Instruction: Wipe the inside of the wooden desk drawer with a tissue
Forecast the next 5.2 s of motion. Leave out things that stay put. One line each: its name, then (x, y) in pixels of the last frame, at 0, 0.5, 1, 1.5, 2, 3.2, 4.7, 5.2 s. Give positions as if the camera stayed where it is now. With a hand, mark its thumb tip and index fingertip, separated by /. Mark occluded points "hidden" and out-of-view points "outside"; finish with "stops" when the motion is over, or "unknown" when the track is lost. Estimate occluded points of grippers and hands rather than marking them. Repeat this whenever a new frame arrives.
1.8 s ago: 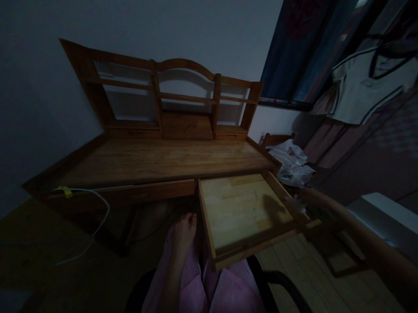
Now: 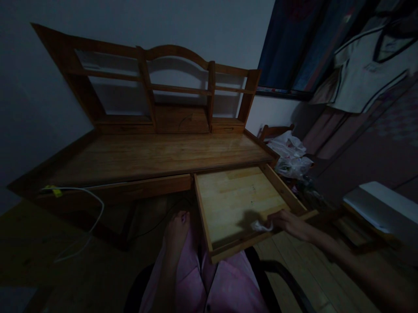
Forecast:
white tissue: (261, 227) (306, 207) (281, 228) (249, 254) (243, 258) hidden (248, 228) (322, 215)
left hand: (187, 214)/(188, 215) (188, 214)/(189, 215) (194, 214)/(194, 215) (195, 215)/(195, 214) (193, 213)/(193, 214) (208, 212)/(203, 204) unknown
right hand: (272, 221)/(271, 232) (321, 208)/(315, 214) unknown

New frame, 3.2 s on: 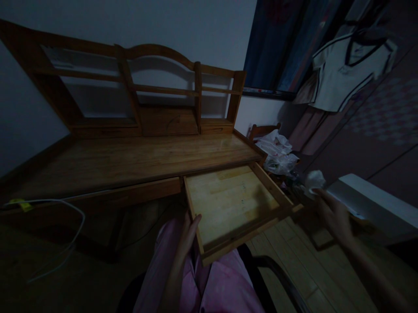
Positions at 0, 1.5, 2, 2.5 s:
white tissue: hidden (238, 227) (306, 208) (289, 220)

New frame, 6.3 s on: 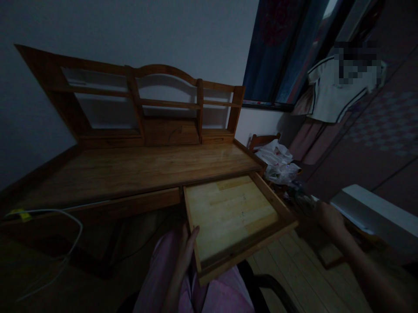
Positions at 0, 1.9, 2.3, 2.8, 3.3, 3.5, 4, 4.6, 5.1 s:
white tissue: (312, 202) (286, 209) (264, 233) (257, 238) (246, 244) (242, 245) (241, 245) (243, 230) (245, 215)
right hand: (313, 212)/(316, 213) (288, 222)/(288, 216) (276, 232)/(268, 233) (268, 236)/(257, 237) (258, 242)/(247, 244) (254, 244)/(241, 247) (252, 242)/(243, 247) unknown

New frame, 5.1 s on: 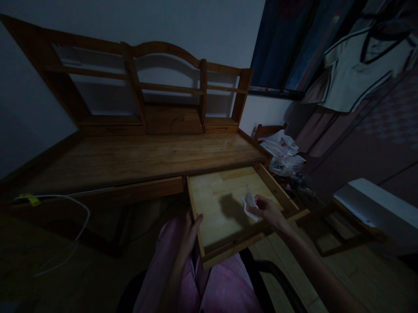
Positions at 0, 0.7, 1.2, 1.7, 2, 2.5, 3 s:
white tissue: (250, 205) (260, 197) (260, 221) (224, 237) (214, 245) (213, 251) (246, 232)
right hand: (246, 207)/(250, 206) (250, 200)/(253, 194) (267, 218)/(266, 220) (227, 240)/(224, 237) (217, 248)/(220, 251) (218, 254)/(219, 265) (252, 231)/(256, 242)

